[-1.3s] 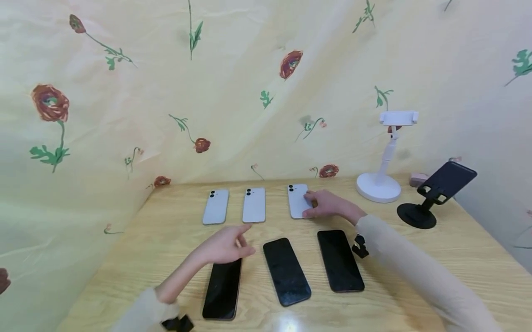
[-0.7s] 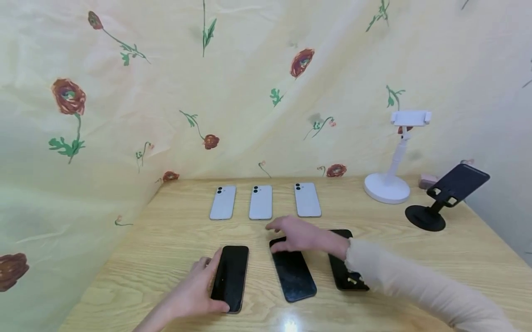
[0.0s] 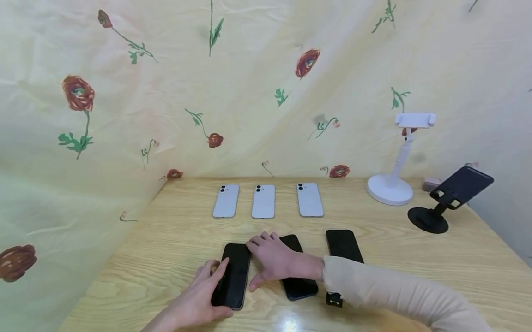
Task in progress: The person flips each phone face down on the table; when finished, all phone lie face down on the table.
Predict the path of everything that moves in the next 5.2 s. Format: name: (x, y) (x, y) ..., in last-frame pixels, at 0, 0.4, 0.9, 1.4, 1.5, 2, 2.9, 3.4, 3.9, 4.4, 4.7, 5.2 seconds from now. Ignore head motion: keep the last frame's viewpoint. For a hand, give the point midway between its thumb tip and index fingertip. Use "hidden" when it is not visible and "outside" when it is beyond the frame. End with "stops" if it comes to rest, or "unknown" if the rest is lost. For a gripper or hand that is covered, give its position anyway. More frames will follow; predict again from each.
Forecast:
pink smartphone: (232, 276) (232, 277) (233, 277) (231, 276) (231, 275) (229, 273) (227, 271) (225, 272) (220, 271) (218, 270) stops
left hand: (242, 283) (241, 287) (242, 287) (240, 287) (240, 286) (238, 284) (235, 281) (234, 282) (229, 281) (226, 274) (222, 272) (219, 268)
right hand: (255, 265) (253, 269) (253, 267) (251, 264) (250, 263) (247, 260) (239, 257) (237, 256) (231, 255) (228, 253) stops

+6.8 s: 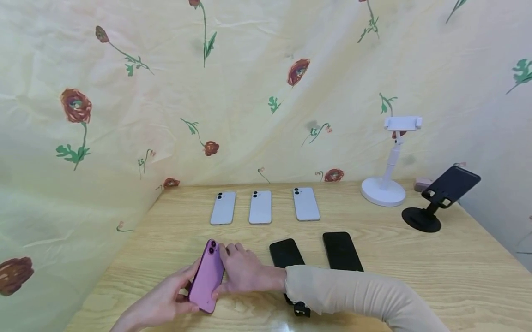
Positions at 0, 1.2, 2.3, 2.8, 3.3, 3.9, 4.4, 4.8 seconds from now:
left hand: (213, 281) (206, 291) (204, 284) (264, 281) (302, 279) (306, 283) stops
right hand: (223, 269) (222, 275) (234, 267) (301, 249) (310, 257) stops

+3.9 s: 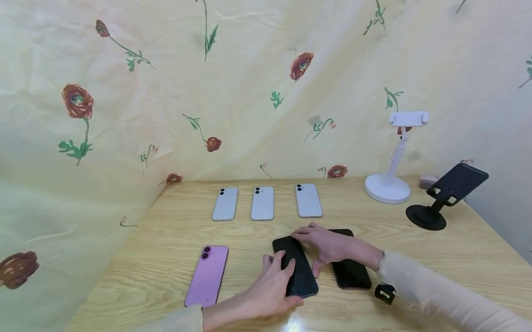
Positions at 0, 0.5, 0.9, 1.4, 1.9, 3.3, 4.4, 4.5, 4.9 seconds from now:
blue smartphone: (295, 267) (295, 266) (295, 266) (293, 263) (291, 260) (283, 258) (274, 260) stops
left hand: (308, 280) (307, 281) (308, 280) (309, 276) (305, 271) (296, 267) (282, 260) (280, 260) (276, 261)
right hand: (310, 256) (308, 256) (309, 255) (307, 250) (303, 245) (291, 244) (278, 251) stops

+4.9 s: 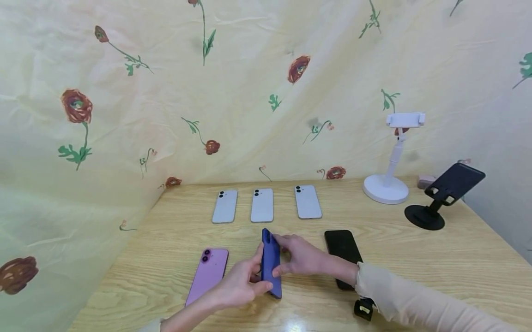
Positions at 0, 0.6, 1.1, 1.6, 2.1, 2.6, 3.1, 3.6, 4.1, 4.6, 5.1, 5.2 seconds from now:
left hand: (276, 262) (272, 266) (268, 270) (268, 274) (269, 277) (269, 278) (274, 274) (313, 269) (354, 271) (361, 267) (361, 272) (361, 272)
right hand: (278, 255) (281, 260) (281, 263) (280, 265) (280, 265) (280, 265) (286, 260) (346, 234) (370, 248) (365, 252) stops

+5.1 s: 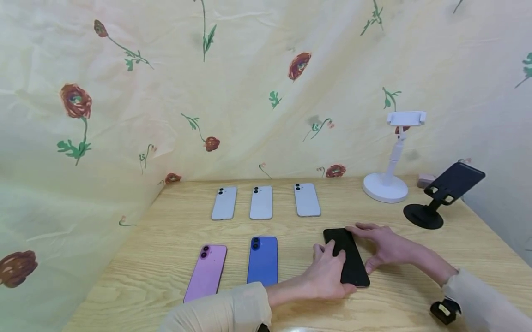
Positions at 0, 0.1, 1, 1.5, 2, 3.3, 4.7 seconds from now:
pink smartphone: (346, 257) (346, 257) (346, 256) (346, 256) (345, 253) (339, 249) (329, 249)
left hand: (359, 270) (359, 270) (359, 269) (363, 266) (363, 266) (352, 260) (341, 254)
right hand: (363, 250) (363, 250) (363, 250) (363, 249) (362, 245) (350, 238) (338, 240)

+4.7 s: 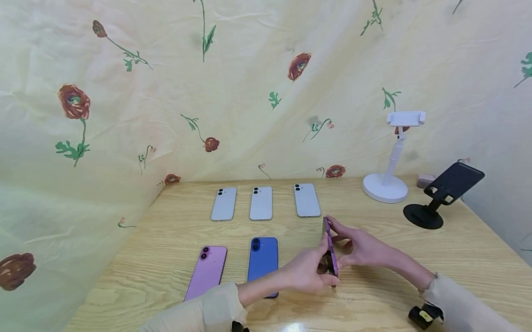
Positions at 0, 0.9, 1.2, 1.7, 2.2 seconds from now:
left hand: (341, 255) (336, 252) (334, 251) (327, 256) unknown
right hand: (339, 240) (333, 245) (333, 248) (331, 250) unknown

